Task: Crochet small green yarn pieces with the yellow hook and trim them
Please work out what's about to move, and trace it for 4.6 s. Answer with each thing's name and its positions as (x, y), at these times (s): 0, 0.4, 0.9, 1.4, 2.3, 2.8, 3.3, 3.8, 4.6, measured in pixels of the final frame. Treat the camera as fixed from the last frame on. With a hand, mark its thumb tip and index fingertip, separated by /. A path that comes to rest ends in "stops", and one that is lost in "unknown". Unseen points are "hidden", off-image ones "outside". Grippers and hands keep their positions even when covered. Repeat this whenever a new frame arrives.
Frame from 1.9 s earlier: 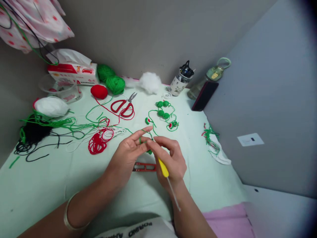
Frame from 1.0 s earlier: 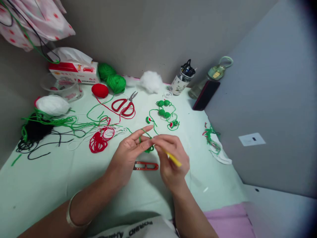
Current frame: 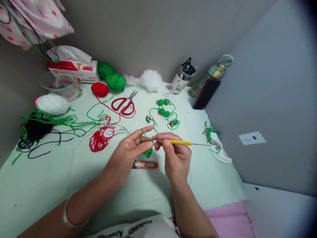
yellow crochet hook: (178, 143) (182, 141) (178, 144) (176, 161) (167, 158) (185, 144) (185, 145) (181, 160) (180, 146)
small green crochet piece: (148, 152) (148, 150) (149, 156) (146, 158) (145, 157) (140, 152) (141, 155) (143, 156) (140, 159)
left hand: (154, 140)/(153, 126) (154, 141)/(151, 123) (155, 144)/(155, 128) (152, 141)/(153, 129) (152, 138)/(153, 128) (150, 139)/(149, 135) (152, 142)/(147, 141) (154, 143)/(150, 139) (153, 143)/(152, 128)
right hand: (162, 140)/(157, 138) (166, 140)/(161, 137) (165, 139)/(158, 138) (163, 147)/(156, 142) (161, 144)/(155, 140) (172, 140)/(166, 140) (171, 141)/(165, 141) (162, 149)/(158, 146) (167, 142)/(161, 141)

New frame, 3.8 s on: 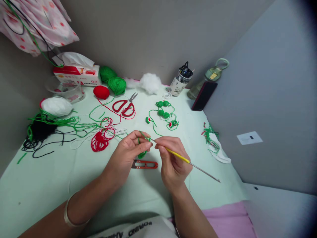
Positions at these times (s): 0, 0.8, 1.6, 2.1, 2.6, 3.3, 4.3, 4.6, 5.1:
yellow crochet hook: (178, 156) (177, 143) (157, 160) (132, 175) (136, 183) (141, 152) (154, 143) (149, 149) (147, 151)
small green crochet piece: (142, 154) (140, 156) (133, 163) (119, 164) (123, 167) (128, 152) (131, 152) (134, 160) (132, 160)
orange thread snips: (144, 165) (144, 165) (144, 165) (139, 165) (146, 150) (145, 153) (142, 146) (141, 144) (140, 144)
left hand: (153, 142)/(149, 138) (152, 141)/(151, 127) (139, 145)/(139, 145) (132, 150)/(135, 133) (139, 162)/(142, 138) (140, 140)/(137, 124) (140, 151)/(140, 153) (138, 156)/(139, 159) (135, 157)/(137, 160)
right hand: (161, 147)/(156, 143) (165, 140)/(159, 139) (148, 160)/(142, 150) (139, 169)/(136, 161) (145, 156)/(145, 147) (137, 153)/(136, 145) (144, 141)/(146, 148) (138, 148)/(144, 157) (138, 150)/(143, 161)

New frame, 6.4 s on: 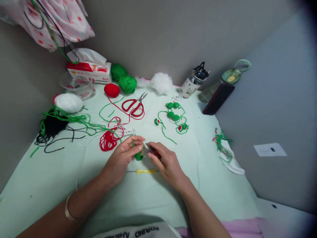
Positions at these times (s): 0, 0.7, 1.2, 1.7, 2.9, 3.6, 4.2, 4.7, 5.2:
small green crochet piece: (139, 155) (138, 156) (139, 159) (156, 140) (146, 113) (149, 115) (151, 115) (158, 123) (186, 138)
orange thread snips: (153, 150) (151, 149) (154, 148) hidden hidden hidden (171, 138) (163, 135) (168, 139)
left hand: (144, 145)/(144, 140) (147, 149)/(146, 144) (147, 152)/(147, 145) (166, 121)/(163, 106) (148, 96)/(147, 86) (153, 102)/(153, 93) (153, 108)/(157, 102) (139, 96)/(137, 94) (96, 108)/(101, 97)
right hand: (149, 154)/(146, 146) (152, 155)/(147, 148) (157, 156)/(150, 150) (156, 140)/(159, 131) (151, 116)/(147, 128) (152, 116)/(152, 121) (168, 106)/(161, 118) (166, 125)/(166, 137) (199, 132)/(195, 130)

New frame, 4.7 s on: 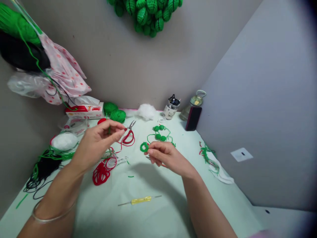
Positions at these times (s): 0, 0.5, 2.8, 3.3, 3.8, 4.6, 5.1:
small green crochet piece: (145, 147) (175, 157) stops
left hand: (125, 132)/(124, 130) (93, 144)/(97, 134) (103, 148)/(105, 140) (79, 142)/(83, 133) (77, 142)/(83, 133) (89, 144)/(94, 138) (55, 142)/(62, 135)
right hand: (148, 150)/(151, 159) (181, 150)/(179, 148) (152, 175)/(154, 179) (79, 179)/(85, 177) (69, 179)/(69, 182) (111, 109)/(109, 112) (69, 83)/(68, 84)

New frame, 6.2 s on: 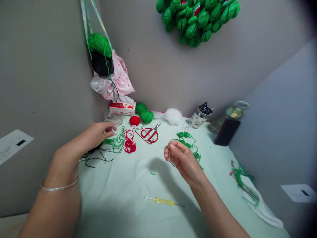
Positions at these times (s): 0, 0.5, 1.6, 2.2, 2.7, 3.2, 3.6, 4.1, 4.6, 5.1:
loose green yarn bundle: (115, 140) (113, 132) (145, 158) (145, 158) (145, 158) (145, 158) (145, 158) (137, 137) (131, 139) (131, 139)
black yarn bundle: (91, 153) (91, 153) (95, 145) (83, 163) (88, 158) stops
loose red yarn tangle: (130, 144) (130, 144) (130, 144) (130, 144) (130, 144) (130, 144) (130, 144) (126, 133) (127, 137) (127, 137)
green yarn strand: hidden hidden hidden hidden hidden (143, 179) (160, 177) (159, 159) (176, 166) (166, 163)
left hand: (116, 132)/(118, 132) (109, 127)/(106, 127) (91, 155)/(91, 152) (78, 153)/(81, 148) (122, 166)/(125, 165) (138, 185)/(143, 186) (148, 182)/(156, 177) (135, 149)/(134, 150) (176, 170)/(179, 176) (167, 166)/(171, 166)
right hand: (170, 143)/(170, 149) (179, 159)/(178, 163) (147, 154)/(144, 157) (149, 169)/(147, 174) (137, 169)/(134, 172) (147, 184)/(143, 187) (167, 182)/(166, 188) (179, 168)/(177, 173) (182, 167)/(181, 172) (176, 170)/(174, 171)

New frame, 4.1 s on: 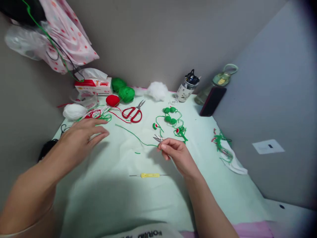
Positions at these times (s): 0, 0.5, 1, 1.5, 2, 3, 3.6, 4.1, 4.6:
green yarn strand: (139, 139) (157, 143) (147, 141) (150, 144) stops
left hand: (108, 133)/(110, 134) (157, 147)/(161, 152) (149, 144)/(153, 144) (151, 148)/(159, 144) (151, 148)/(159, 143) (151, 149)/(158, 145) (151, 151)/(159, 142) (149, 151)/(159, 142) (148, 151)/(159, 141)
right hand: (160, 144)/(159, 149) (162, 144)/(162, 148) (156, 147)/(154, 148) (155, 149)/(151, 151) (155, 150)/(151, 151) (155, 149)/(149, 148) (156, 149)/(149, 147) (155, 147)/(151, 149) (155, 148)/(152, 151)

